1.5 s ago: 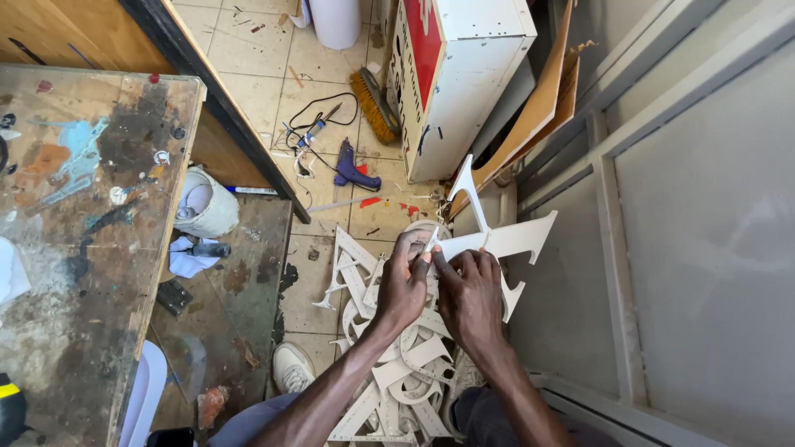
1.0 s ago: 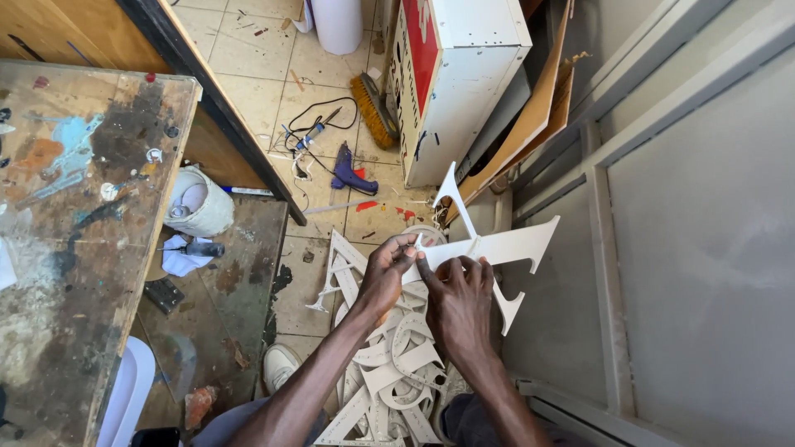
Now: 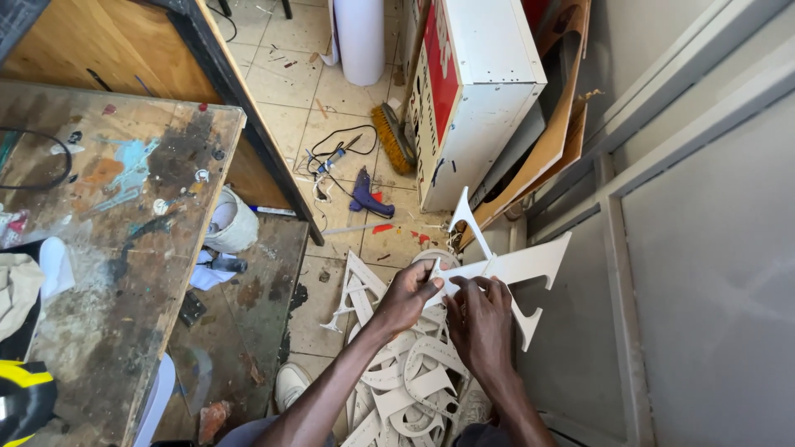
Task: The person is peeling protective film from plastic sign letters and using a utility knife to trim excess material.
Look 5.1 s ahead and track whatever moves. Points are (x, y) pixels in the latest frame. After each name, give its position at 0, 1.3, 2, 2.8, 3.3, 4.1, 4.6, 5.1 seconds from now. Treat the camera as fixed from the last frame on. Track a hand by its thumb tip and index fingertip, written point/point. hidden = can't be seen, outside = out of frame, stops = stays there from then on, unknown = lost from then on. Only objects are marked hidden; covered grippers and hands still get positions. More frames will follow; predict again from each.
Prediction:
white plastic letter X: (494, 269) (466, 314) (441, 277) (474, 293) (479, 301) (469, 287) (446, 293) (438, 269)
left hand: (444, 280)/(452, 269) (415, 275)/(434, 262) (392, 255)/(401, 235) (421, 275)/(428, 255) (430, 278)/(438, 261) (425, 288)/(433, 258) (401, 279)/(415, 245) (388, 263)/(389, 226)
right hand: (448, 296)/(452, 281) (482, 293)/(485, 295) (477, 299)/(485, 309) (428, 316)/(433, 298) (445, 299)/(446, 300) (448, 293)/(463, 306) (482, 289)/(491, 301) (493, 282)/(502, 302)

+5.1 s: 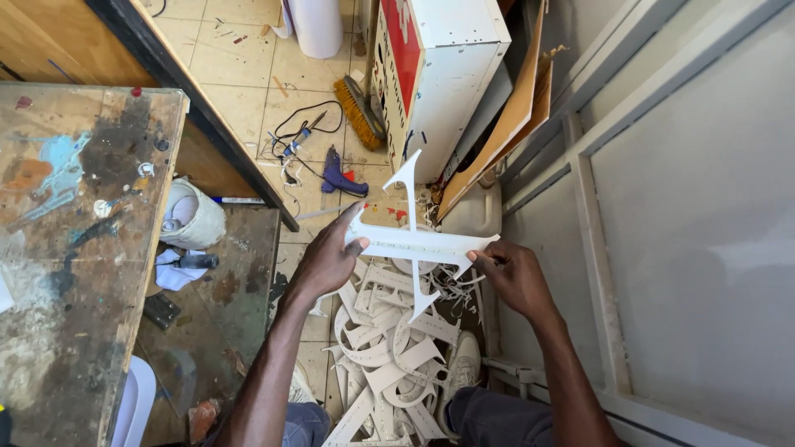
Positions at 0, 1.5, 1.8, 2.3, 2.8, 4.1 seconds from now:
white plastic letter X: (415, 245) (418, 270) (411, 273) (407, 263) (406, 279) (361, 285)
left hand: (362, 243)/(361, 204) (380, 284)/(381, 273) (404, 290)/(392, 283) (414, 267)/(386, 258) (422, 279)/(430, 262) (418, 273)/(418, 275)
right hand: (470, 252)/(480, 271) (473, 257)/(483, 269) (453, 263)/(468, 273) (447, 261)/(464, 276) (431, 272)/(446, 279) (445, 270)/(441, 266)

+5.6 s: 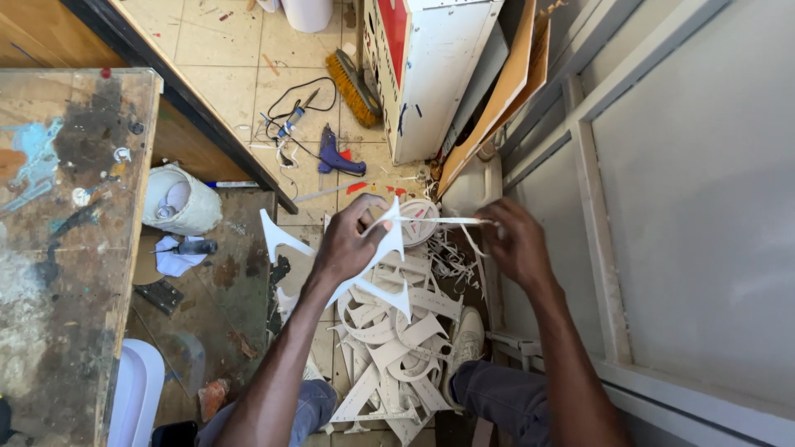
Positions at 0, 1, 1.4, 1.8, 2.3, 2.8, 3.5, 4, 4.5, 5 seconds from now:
white plastic letter X: (342, 267) (363, 289) (363, 279) (367, 275) (364, 279) (375, 298) (379, 295) (379, 293) (377, 294) (384, 288)
left hand: (383, 225)/(387, 208) (409, 235)/(412, 220) (401, 226)/(402, 215) (406, 230)/(408, 216) (401, 226)/(405, 219) (397, 227)/(399, 219) (399, 232)/(399, 222) (403, 225)/(399, 222) (398, 221)/(402, 213) (404, 216)/(401, 201)
right hand: (486, 227)/(475, 219) (429, 248)/(431, 226) (428, 240)/(421, 220) (432, 247)/(426, 220) (428, 255)/(411, 228) (427, 261)/(409, 233) (435, 254)/(417, 222) (432, 257)/(415, 222) (416, 255)/(408, 223) (418, 252)/(410, 219)

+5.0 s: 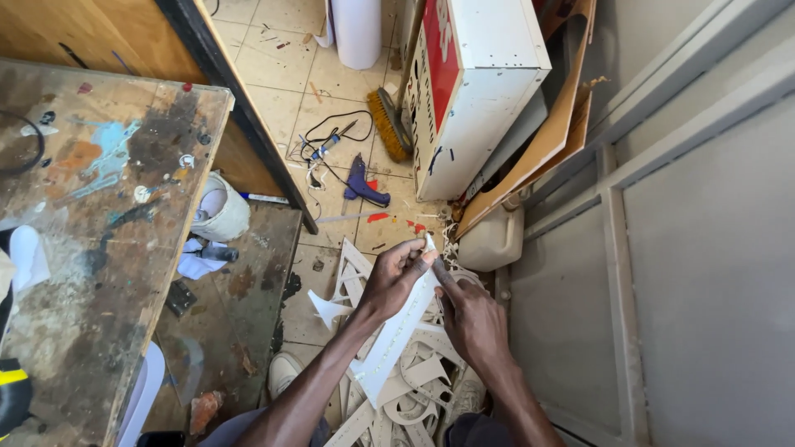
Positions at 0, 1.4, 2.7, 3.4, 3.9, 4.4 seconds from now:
white plastic letter X: (401, 323) (407, 314) (441, 335) (450, 334) (435, 326) (395, 297)
left hand: (433, 255)/(429, 239) (431, 258)/(425, 254) (444, 277)/(447, 263) (445, 304)/(445, 275) (436, 294)/(446, 290) (390, 268)/(399, 268)
right hand: (440, 292)/(435, 258) (453, 283)/(451, 261) (456, 286)/(448, 272) (464, 289)/(456, 279) (456, 289)/(450, 271) (504, 292)/(496, 281)

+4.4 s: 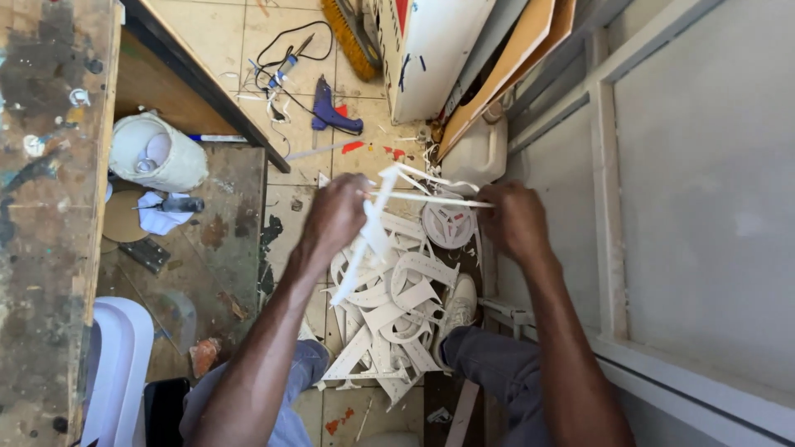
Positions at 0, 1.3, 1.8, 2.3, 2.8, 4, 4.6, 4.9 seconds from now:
white plastic letter X: (371, 231) (362, 253) (358, 243) (353, 286) (375, 245) (351, 253) (358, 261) (351, 258)
pliers with orange and black handles: hidden hidden hidden hidden hidden (418, 232) (432, 231) (373, 273)
round white plastic reel: (448, 221) (448, 221) (464, 209) (367, 219) stops
thin white peeled strip: (432, 192) (471, 276) (433, 216) hidden hidden hidden hidden hidden
left hand: (362, 201)/(373, 200) (349, 227)/(355, 223) (346, 216)/(352, 210) (342, 257)/(345, 256) (357, 226)/(362, 222) (340, 221)/(348, 216) (340, 233)/(351, 227) (338, 232)/(352, 228)
right hand: (484, 212)/(476, 201) (438, 260)/(437, 251) (446, 233)/(441, 225) (435, 231)/(429, 224) (430, 218)/(431, 208) (406, 217)/(408, 200) (413, 227)/(406, 228) (365, 269)/(359, 267)

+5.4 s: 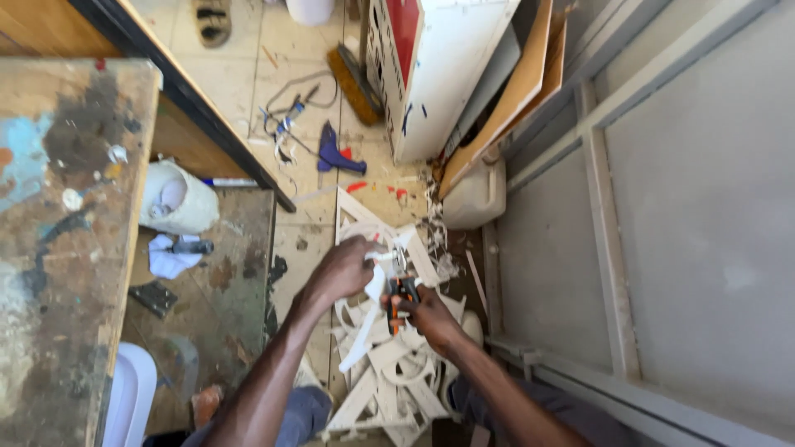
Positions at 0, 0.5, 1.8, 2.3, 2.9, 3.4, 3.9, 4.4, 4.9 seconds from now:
white plastic letter X: (375, 288) (379, 290) (396, 271) (402, 280) (421, 272) (426, 273) (427, 266) (430, 258) (430, 267)
pliers with orange and black handles: (400, 286) (403, 277) (418, 260) (431, 252) (467, 245) (469, 244) (475, 239) (460, 247) (448, 248)
left hand: (375, 271)/(384, 263) (376, 266)/(394, 260) (383, 251)/(403, 248) (386, 255)/(407, 249) (393, 247)/(400, 245) (392, 248)/(397, 244) (390, 243)/(400, 225) (409, 260)/(426, 235) (412, 262)/(428, 247)
right hand: (387, 295)/(388, 292) (392, 288)/(393, 282) (400, 280)/(409, 272) (409, 279)/(416, 270) (445, 250)/(457, 242) (451, 246)/(463, 240) (455, 245)/(463, 235) (441, 253)/(442, 229) (437, 254)/(440, 249)

